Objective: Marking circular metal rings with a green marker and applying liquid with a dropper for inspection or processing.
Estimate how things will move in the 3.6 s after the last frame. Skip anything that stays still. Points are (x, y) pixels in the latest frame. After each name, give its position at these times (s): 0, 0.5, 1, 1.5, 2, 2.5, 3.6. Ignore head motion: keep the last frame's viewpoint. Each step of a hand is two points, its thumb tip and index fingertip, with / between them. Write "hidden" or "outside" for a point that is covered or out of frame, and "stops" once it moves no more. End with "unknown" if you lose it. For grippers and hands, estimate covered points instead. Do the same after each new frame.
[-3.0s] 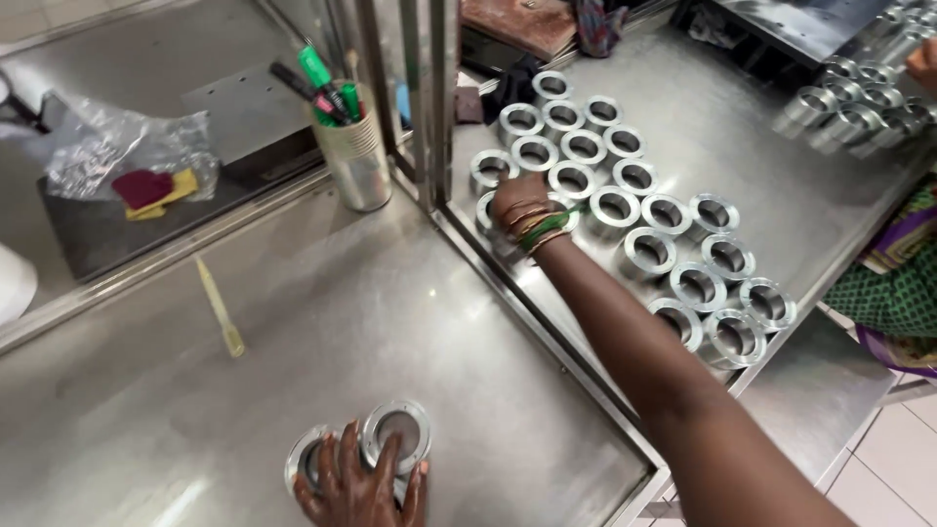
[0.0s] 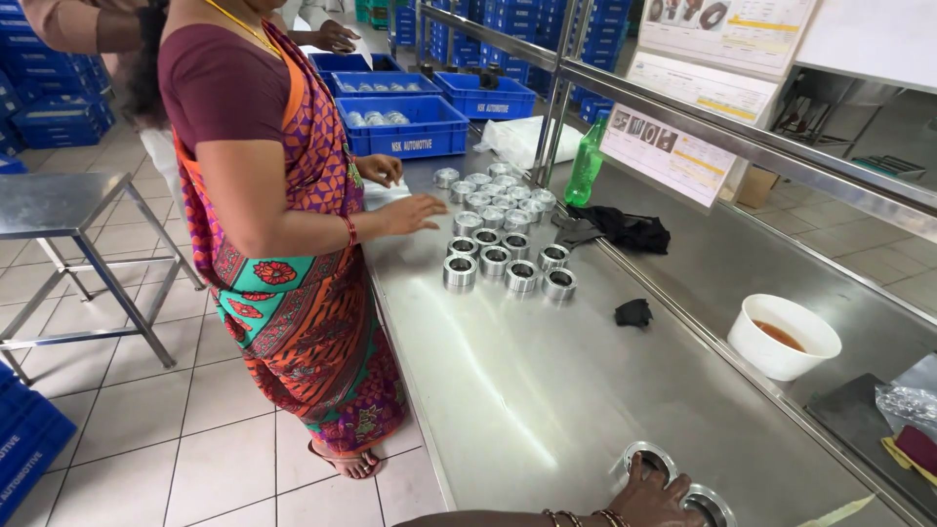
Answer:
metal ring: (649, 468) (662, 489) outside (646, 450) (670, 456) (693, 462) (693, 462)
metal ring: (706, 509) (721, 521) outside (726, 466) hidden hidden hidden
left hand: outside/(695, 518) (448, 264)/(471, 249) (638, 471)/(639, 413) outside/(686, 482) unknown

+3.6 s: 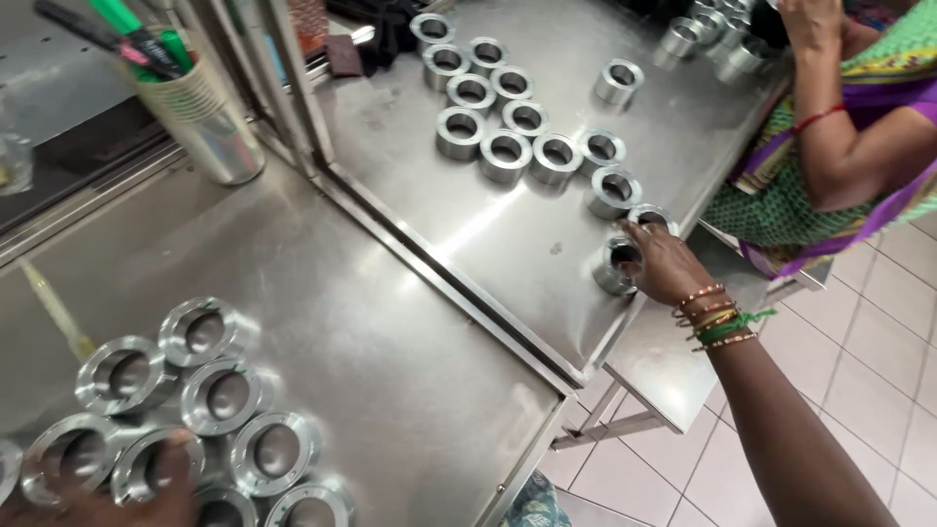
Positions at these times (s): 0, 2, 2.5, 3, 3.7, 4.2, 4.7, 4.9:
metal ring: (272, 451) (272, 451) (170, 493) outside stops
metal ring: (310, 509) (310, 509) hidden hidden outside stops
metal ring: (622, 263) hidden hidden hidden outside stops
metal ring: (649, 225) outside stops
metal ring: (523, 117) (447, 218) (273, 314) (236, 292) stops
metal ring: (505, 151) (472, 265) (305, 374) (305, 391) (257, 489) hidden hidden hidden
metal ring: (556, 155) (506, 240) (349, 306) (350, 333) (331, 418) (306, 471) (293, 482) (288, 487)
metal ring: (460, 127) (460, 127) (460, 127) (481, 126) (431, 279) (249, 343) stops
metal ring: (511, 82) (511, 82) (511, 82) (525, 78) (446, 231) (305, 277) stops
right hand: (617, 272)/(623, 223) (467, 259)/(463, 226) (322, 346)/(303, 320) (485, 137)/(492, 99) (441, 224)/(436, 228) (375, 201)/(365, 191) (444, 49)/(454, 47) (461, 77)/(467, 69)

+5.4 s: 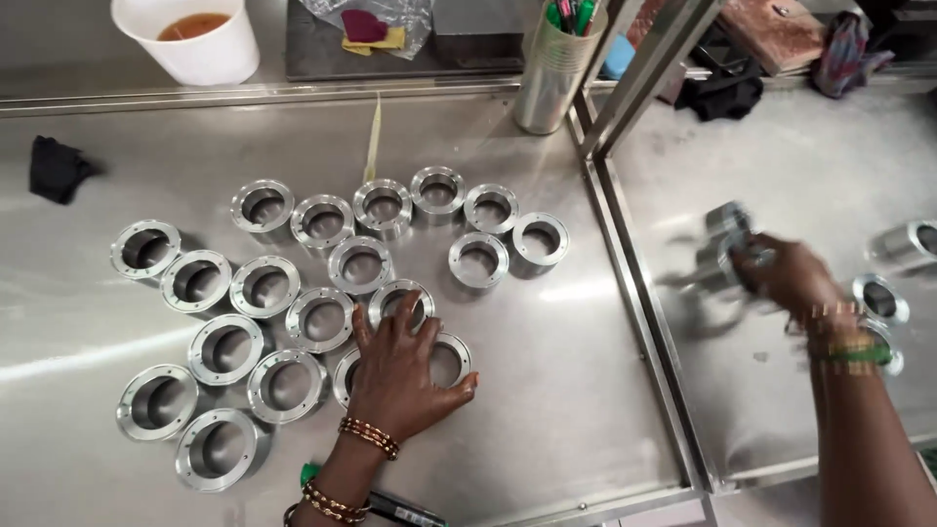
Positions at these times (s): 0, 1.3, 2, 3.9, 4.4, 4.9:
metal ring: (359, 378) (376, 373) (342, 402) stops
metal ring: (444, 362) (458, 355) (414, 378) stops
metal ring: (728, 222) (509, 305) (458, 301) hidden (420, 260) (420, 260)
metal ring: (720, 266) (442, 317) stops
metal ring: (758, 256) (485, 261) stops
metal ring: (877, 300) (840, 309) (593, 289) (579, 254) stops
metal ring: hidden (809, 349) (592, 351) (549, 278) stops
metal ring: (915, 242) (915, 242) (915, 242) (539, 403) (508, 321) (508, 321)
metal ring: outside outside outside (565, 479) (523, 389) (523, 389)
metal ring: outside outside outside (609, 404) (569, 342) (569, 342)
metal ring: hidden hidden (752, 215) (752, 215) (752, 215) (718, 240)
left hand: (472, 384)/(436, 323) (476, 377)/(437, 318) (540, 352)/(518, 325) (483, 334)/(454, 289) (228, 337)/(216, 306) unknown
right hand: (729, 267)/(740, 245) (797, 348)/(789, 327) (575, 351)/(561, 324) (569, 439)/(556, 423) (654, 245)/(663, 227) (708, 265)/(731, 206)

